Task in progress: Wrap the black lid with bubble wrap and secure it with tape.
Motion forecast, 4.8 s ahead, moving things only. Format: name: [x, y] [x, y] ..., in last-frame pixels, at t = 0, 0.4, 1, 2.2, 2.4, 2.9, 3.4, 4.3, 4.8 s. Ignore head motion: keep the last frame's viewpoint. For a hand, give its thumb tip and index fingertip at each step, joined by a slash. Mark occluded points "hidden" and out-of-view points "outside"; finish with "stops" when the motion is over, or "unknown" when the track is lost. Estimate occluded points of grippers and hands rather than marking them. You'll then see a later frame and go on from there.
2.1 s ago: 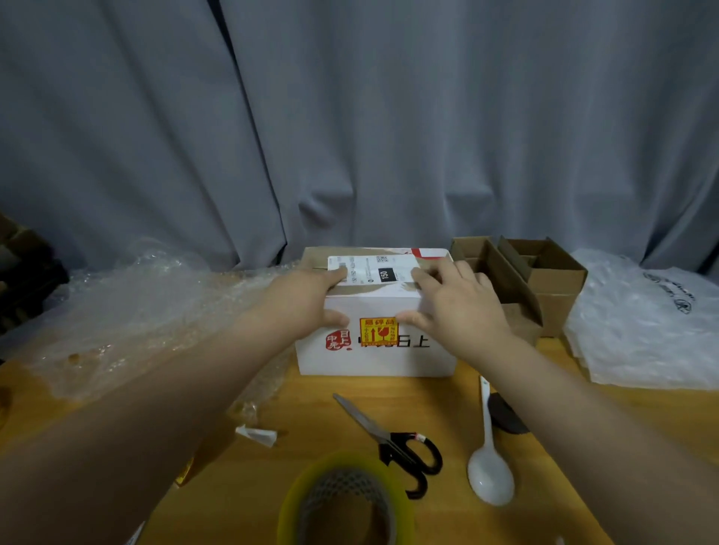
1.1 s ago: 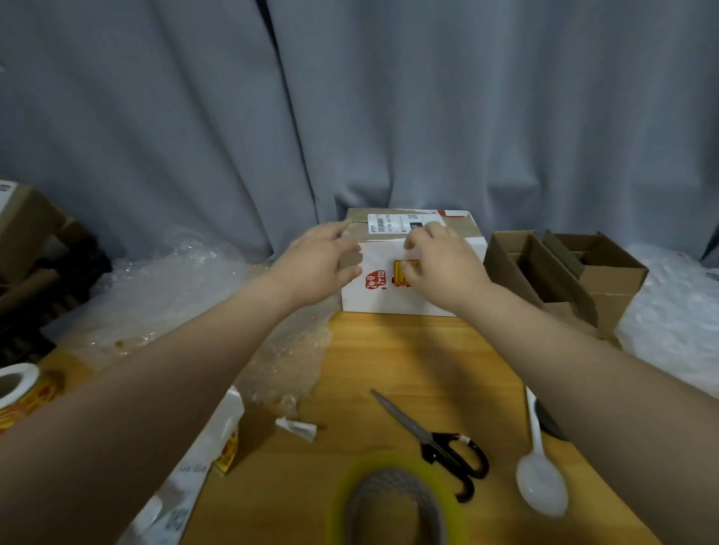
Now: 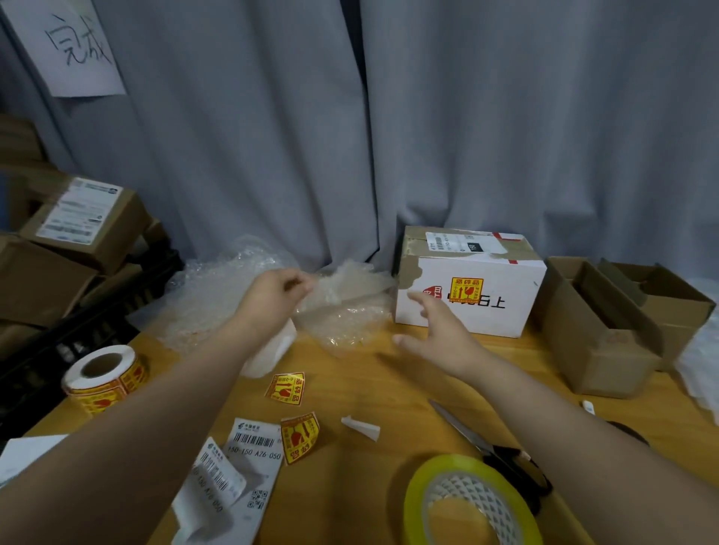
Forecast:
bubble wrap sheet: [337, 301] [339, 323] [326, 272] [558, 234] [650, 256] [470, 440] [472, 441] [479, 471] [474, 477]
round black lid: [627, 432] [627, 432] [627, 432] [627, 432] [627, 432] [627, 432] [571, 441] [464, 460] [462, 469]
left hand: [313, 284]/[315, 291] [324, 336]/[322, 322] [431, 426]/[411, 384] [439, 163]/[534, 203] [463, 227]/[475, 216] [396, 385]/[342, 342] [498, 484]/[484, 438] outside/[436, 489] [364, 455]/[361, 459]
right hand: [392, 335]/[406, 289] [368, 339]/[373, 347] [439, 278]/[429, 286] [572, 205]/[554, 150] [524, 349]/[496, 277] [477, 473]/[472, 459] [598, 425]/[595, 391] [441, 484]/[452, 427] [439, 489]/[453, 444]

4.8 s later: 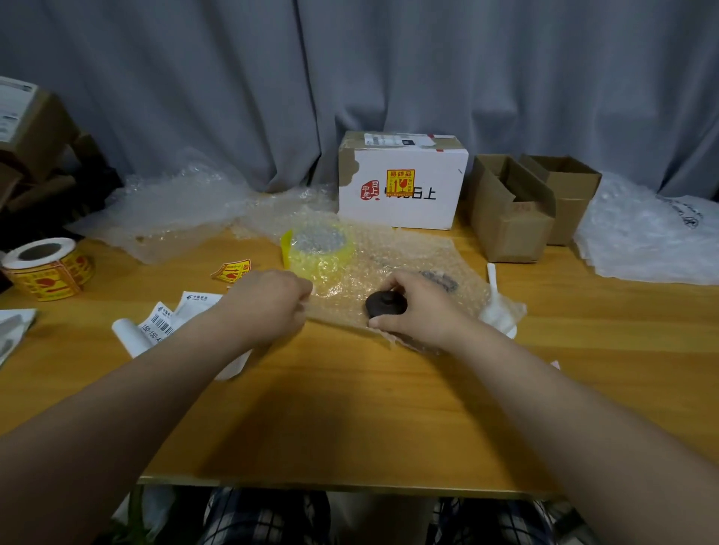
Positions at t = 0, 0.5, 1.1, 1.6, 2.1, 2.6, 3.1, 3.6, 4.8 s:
bubble wrap sheet: [382, 281] [383, 280] [419, 294] [420, 281] [411, 262] [428, 273] [427, 272] [423, 264] [400, 281]
round black lid: [385, 305] [389, 304] [400, 305] [393, 308] [394, 310] [395, 311] [406, 312] [410, 299] [394, 317]
left hand: [301, 299]/[297, 302] [292, 280]/[297, 278] [410, 271]/[402, 237] [408, 324]/[417, 295] [406, 288]/[385, 318] [395, 302]/[387, 297] [399, 308]/[397, 307] [401, 280]/[398, 282] [410, 332]/[398, 306]
right hand: [366, 322]/[380, 292] [372, 314]/[386, 277] [442, 288]/[434, 281] [472, 265]/[470, 244] [407, 252]/[399, 238] [400, 304]/[378, 287] [414, 298]/[421, 299] [394, 304]/[407, 289] [406, 268]/[406, 270]

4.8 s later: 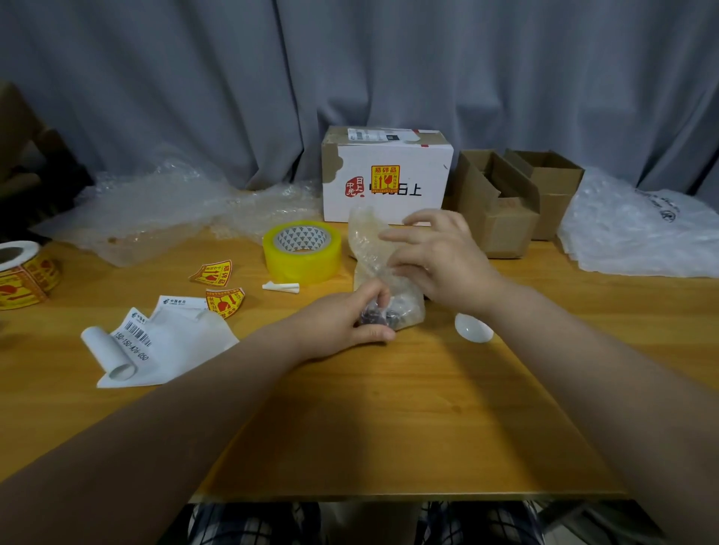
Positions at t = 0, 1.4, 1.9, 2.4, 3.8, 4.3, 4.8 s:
bubble wrap sheet: [385, 281] [399, 278] [388, 280] [384, 287] [356, 298] [349, 283] [363, 257]
left hand: [396, 333]/[385, 306] [389, 287]/[389, 294] [396, 290]/[362, 263] [383, 290]/[375, 279] [350, 274]/[356, 267] [343, 254]/[332, 250] [352, 254]/[345, 245]
right hand: [392, 268]/[392, 269] [413, 261]/[424, 237] [400, 245]/[408, 252] [384, 322]/[387, 293] [355, 281]/[364, 273] [362, 261]/[345, 248] [362, 246]/[364, 242]

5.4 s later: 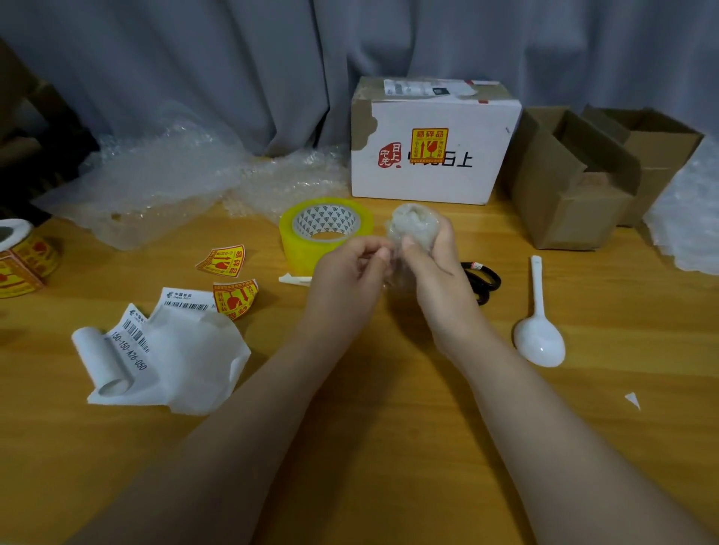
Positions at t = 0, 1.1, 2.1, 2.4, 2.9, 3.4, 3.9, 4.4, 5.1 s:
bubble wrap sheet: [411, 238] [483, 222] [482, 235] [462, 235] [452, 219] [456, 215] [460, 207] [478, 204] [469, 227]
yellow packing tape roll: [326, 233] [394, 240] [408, 295] [408, 322] [416, 338] [416, 329] [419, 324] [415, 328] [405, 338]
left hand: [385, 250]/[396, 244] [391, 257]/[408, 168] [411, 225]/[412, 225] [410, 252]/[413, 253] [423, 282]/[430, 276] [430, 264]/[433, 228] [455, 77]/[456, 103] [446, 253]/[450, 248] [436, 226]/[436, 234]
right hand: [397, 227]/[406, 203] [500, 203]/[458, 190] [505, 209]/[458, 192] [463, 192]/[446, 186] [441, 232]/[425, 173] [457, 223]/[440, 175] [454, 214]/[452, 164] [480, 202]/[493, 162] [463, 237]/[471, 202]

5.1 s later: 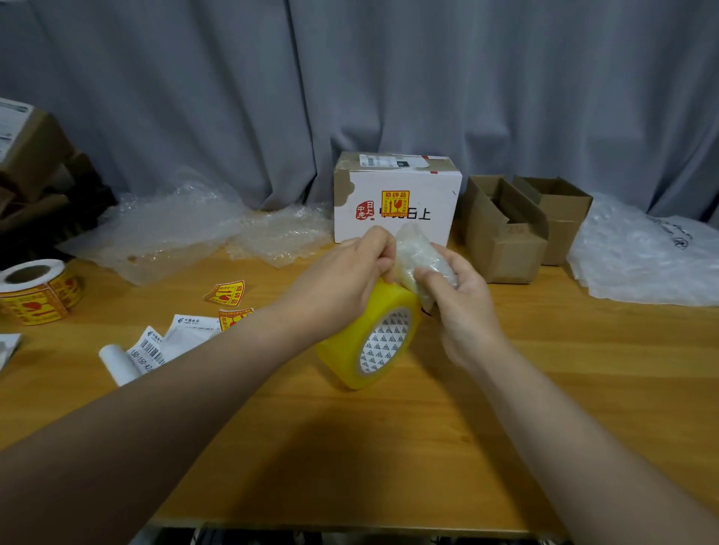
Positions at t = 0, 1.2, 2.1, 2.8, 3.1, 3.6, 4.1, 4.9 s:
bubble wrap sheet: [420, 261] [421, 255] [413, 258] [390, 252] [371, 247] [374, 254] [405, 269] [419, 259]
yellow packing tape roll: [372, 335] [374, 345] [373, 343] [384, 341] [385, 340] [384, 333] [359, 323] [367, 330]
left hand: [391, 257]/[392, 262] [396, 282]/[401, 285] [401, 266]/[404, 268] [401, 282]/[387, 247] [387, 277]/[387, 270] [410, 297]/[373, 264] [399, 269]/[388, 252] [397, 268]/[386, 269]
right hand: [415, 267]/[422, 243] [410, 263]/[393, 231] [406, 278]/[407, 232] [396, 256]/[399, 222] [376, 244]/[375, 209] [360, 221]/[378, 244] [351, 237]/[362, 240] [376, 226]/[397, 231]

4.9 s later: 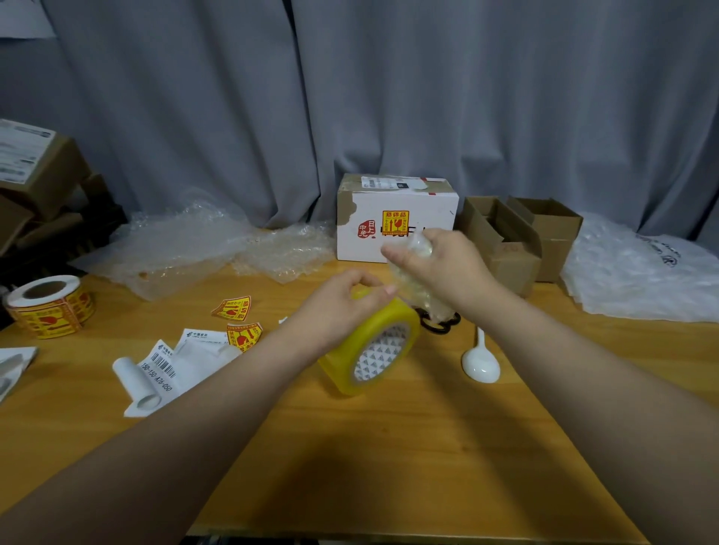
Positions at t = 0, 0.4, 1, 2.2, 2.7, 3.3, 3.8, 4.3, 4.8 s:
bubble wrap sheet: [419, 275] [424, 285] [436, 297] [363, 238] [391, 246] [374, 245] [377, 254] [380, 229] [411, 236]
yellow packing tape roll: [370, 343] [375, 336] [385, 345] [380, 315] [362, 302] [370, 306] [393, 345] [382, 321] [386, 356]
black-handled scissors: [433, 320] [433, 320] hidden hidden [422, 308] [441, 244] [417, 204] [434, 187] [469, 208]
left hand: [398, 284]/[387, 285] [410, 286]/[396, 285] [414, 307]/[409, 302] [376, 251]/[355, 222] [379, 250]/[390, 224] [357, 234]/[380, 231] [369, 266]/[382, 242] [402, 285]/[394, 266] [393, 274]/[392, 284]
right hand: [379, 245]/[398, 249] [401, 226]/[387, 264] [382, 277]/[401, 269] [364, 330]/[387, 270] [453, 322]/[445, 319] [434, 265]/[433, 281] [387, 241]/[383, 234] [384, 227]/[394, 220] [419, 231]/[428, 231]

